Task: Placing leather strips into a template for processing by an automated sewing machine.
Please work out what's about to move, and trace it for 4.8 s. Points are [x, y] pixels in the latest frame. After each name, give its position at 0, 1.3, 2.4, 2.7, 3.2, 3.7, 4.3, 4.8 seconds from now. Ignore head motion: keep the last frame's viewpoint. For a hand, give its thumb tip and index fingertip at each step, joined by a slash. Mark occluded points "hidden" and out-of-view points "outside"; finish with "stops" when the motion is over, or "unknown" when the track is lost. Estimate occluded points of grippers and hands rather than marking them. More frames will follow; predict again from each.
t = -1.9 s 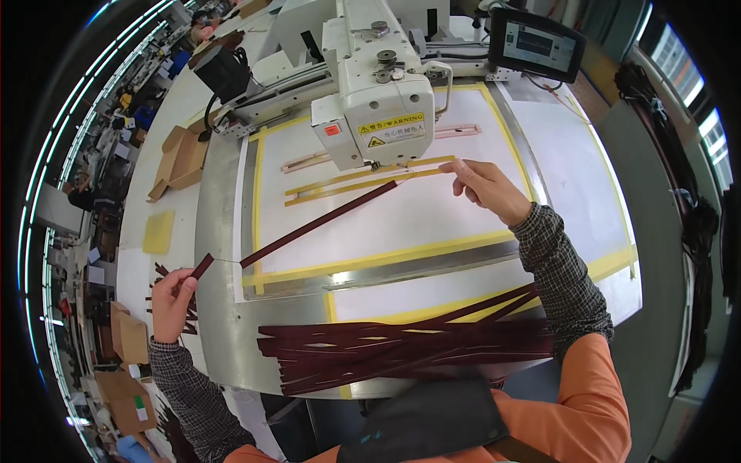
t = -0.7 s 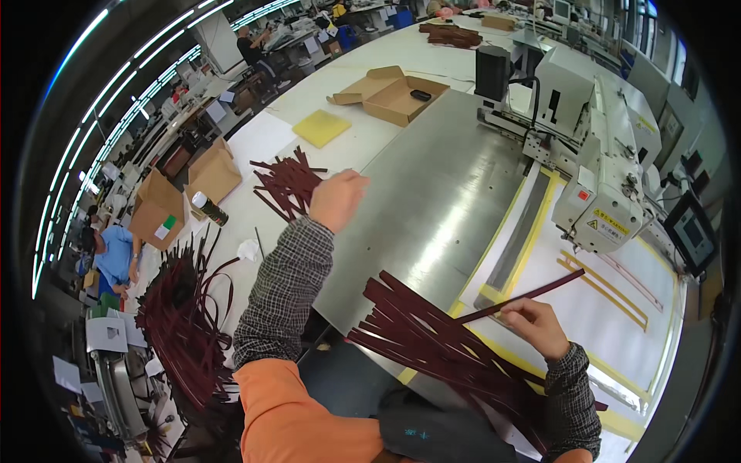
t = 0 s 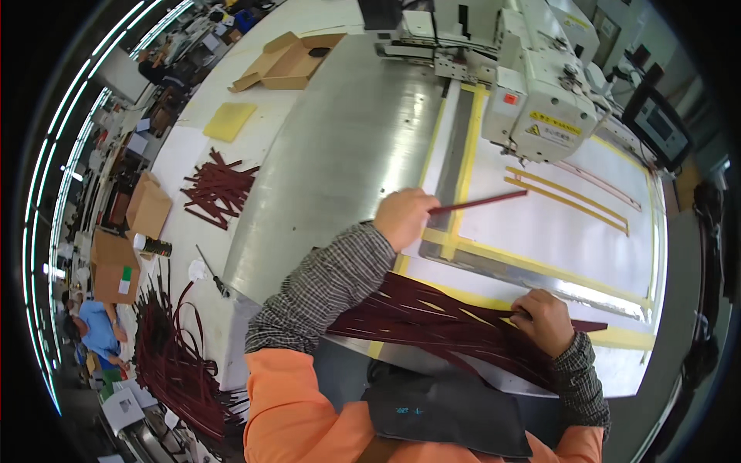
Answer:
short folded maroon leather strip: [457, 207] [423, 167] stops
maroon leather strip: hidden [577, 240] [579, 251] [587, 255] [585, 255] [586, 252] [584, 252] [602, 250]
black thread snips: hidden [584, 231] [501, 220] [511, 223] [512, 229] [517, 230] [516, 231] [536, 193]
left hand: [425, 213]/[433, 207] [489, 227]/[487, 222] [480, 218]/[479, 210] [481, 227]/[484, 217] [482, 218]/[482, 209] [490, 226]/[492, 221] [491, 226]/[490, 223] [501, 192]/[504, 187]
right hand: [516, 321]/[520, 310] [584, 236]/[589, 233] [495, 225]/[500, 220] [500, 224]/[504, 220] [499, 231]/[500, 224] [504, 232]/[503, 224] [503, 230]/[504, 225] [523, 196]/[527, 199]

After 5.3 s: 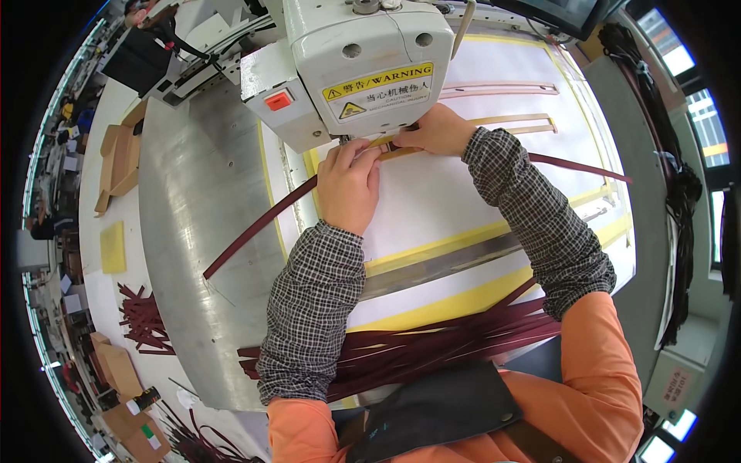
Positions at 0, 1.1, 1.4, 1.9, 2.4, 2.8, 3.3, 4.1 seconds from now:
maroon leather strip: [533, 157] [529, 150] [470, 126] [555, 202] [473, 283] [476, 280] [472, 281] [470, 196]
black thread snips: [411, 127] [417, 130] [564, 116] [508, 120] [435, 131] [439, 124] [447, 126] [505, 120]
left hand: [375, 162]/[378, 149] [389, 170]/[392, 147] [384, 169]/[387, 147] stops
right hand: [397, 141]/[409, 143] [404, 141]/[415, 136] [555, 117]/[559, 112] [668, 160]/[656, 143] [421, 135]/[433, 137] [427, 135]/[439, 137] [427, 136]/[441, 140] [487, 127]/[500, 127]

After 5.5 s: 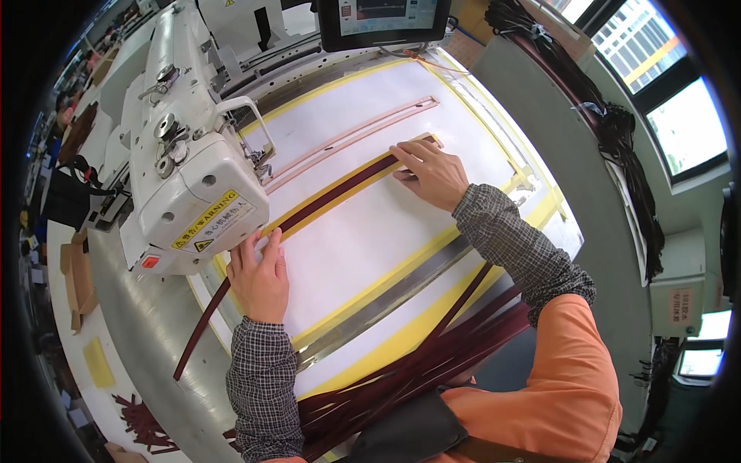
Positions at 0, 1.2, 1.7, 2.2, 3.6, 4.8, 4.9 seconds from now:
maroon leather strip: [344, 189] [348, 186] [338, 190] [335, 193] [324, 191] [294, 213] [293, 213]
black thread snips: [405, 172] [428, 158] [341, 208] [299, 248] [322, 228] stops
left hand: [278, 251]/[276, 229] [281, 250]/[278, 229] [285, 245]/[282, 224] [281, 254]/[276, 233] [277, 250]/[261, 233] stops
right hand: [402, 174]/[398, 151] [429, 156]/[427, 140] [341, 206]/[346, 181] [299, 246]/[294, 219] [313, 228]/[313, 201] stops

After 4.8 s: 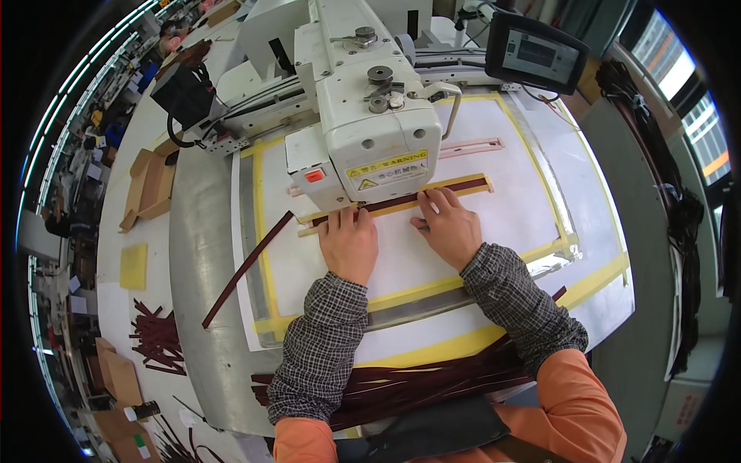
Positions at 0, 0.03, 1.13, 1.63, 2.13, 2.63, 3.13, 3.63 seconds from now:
maroon leather strip: [401, 201] [400, 202] [360, 209] [335, 218] [317, 222] [316, 223] [339, 213] [330, 216]
black thread snips: [421, 225] [420, 226] [424, 225] [426, 229] [400, 237] [394, 237] [424, 208] hidden
left hand: [372, 222]/[364, 212] [376, 222]/[367, 212] [382, 221]/[375, 206] [386, 224]/[381, 204] [371, 228]/[371, 206] [366, 228]/[364, 210] [372, 226]/[371, 212] [392, 201]/[386, 202]
right hand: [416, 222]/[424, 196] [414, 223]/[423, 196] [417, 223]/[427, 195] [415, 226]/[420, 202] [397, 235]/[397, 208] [392, 236]/[395, 211] [421, 204]/[422, 194] [405, 205]/[411, 198]

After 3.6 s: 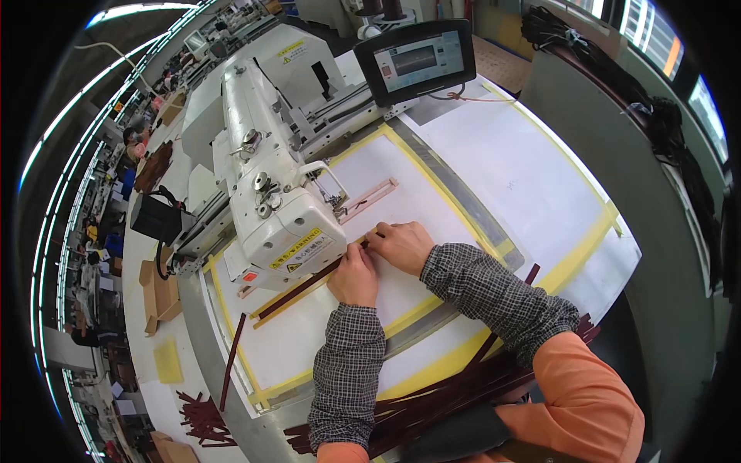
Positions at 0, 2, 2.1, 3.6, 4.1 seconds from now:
maroon leather strip: [311, 281] [400, 219] [400, 218] [355, 249] [333, 262]
left hand: [362, 249]/[356, 251] [365, 278]/[362, 273] [364, 278]/[361, 273] [342, 273]/[333, 261] [350, 271]/[338, 259]

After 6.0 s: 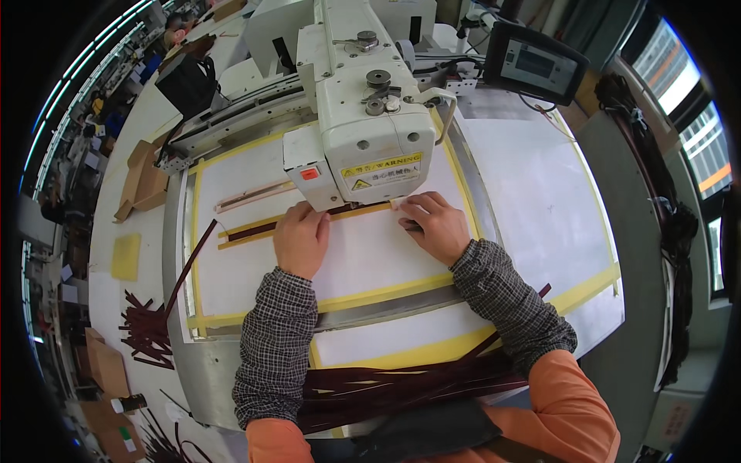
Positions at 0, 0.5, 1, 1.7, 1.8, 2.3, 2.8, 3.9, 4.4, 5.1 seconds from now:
short folded maroon leather strip: [188, 266] [182, 250] [224, 369] [245, 401] [198, 355] hidden hidden hidden hidden hidden
maroon leather strip: [306, 216] [389, 286] [389, 286] [389, 286] [389, 286] [389, 286] [309, 249] [286, 253] stops
black thread snips: [411, 226] [429, 218] [390, 260] [321, 330] [344, 335] hidden hidden hidden hidden hidden
bundle of long maroon leather strips: [399, 387] [399, 387] [399, 387] [399, 387] [399, 387] [399, 387] [363, 390] [400, 374] [421, 355] [420, 351]
left hand: [324, 221]/[323, 206] [180, 251]/[178, 247] [220, 317]/[219, 309] [238, 342]/[229, 334] [196, 326]/[189, 319] [337, 317]/[325, 303] [258, 279]/[261, 270] [347, 393]/[324, 353] [356, 397]/[347, 376] [337, 396]/[339, 386]
right hand: [404, 224]/[404, 209] [422, 219]/[421, 207] [369, 231]/[347, 243] [306, 343]/[317, 339] [330, 356]/[333, 339] [463, 382]/[453, 357] [452, 372]/[449, 363] [467, 402]/[458, 372] [487, 367]/[481, 356] [567, 304]/[570, 301]

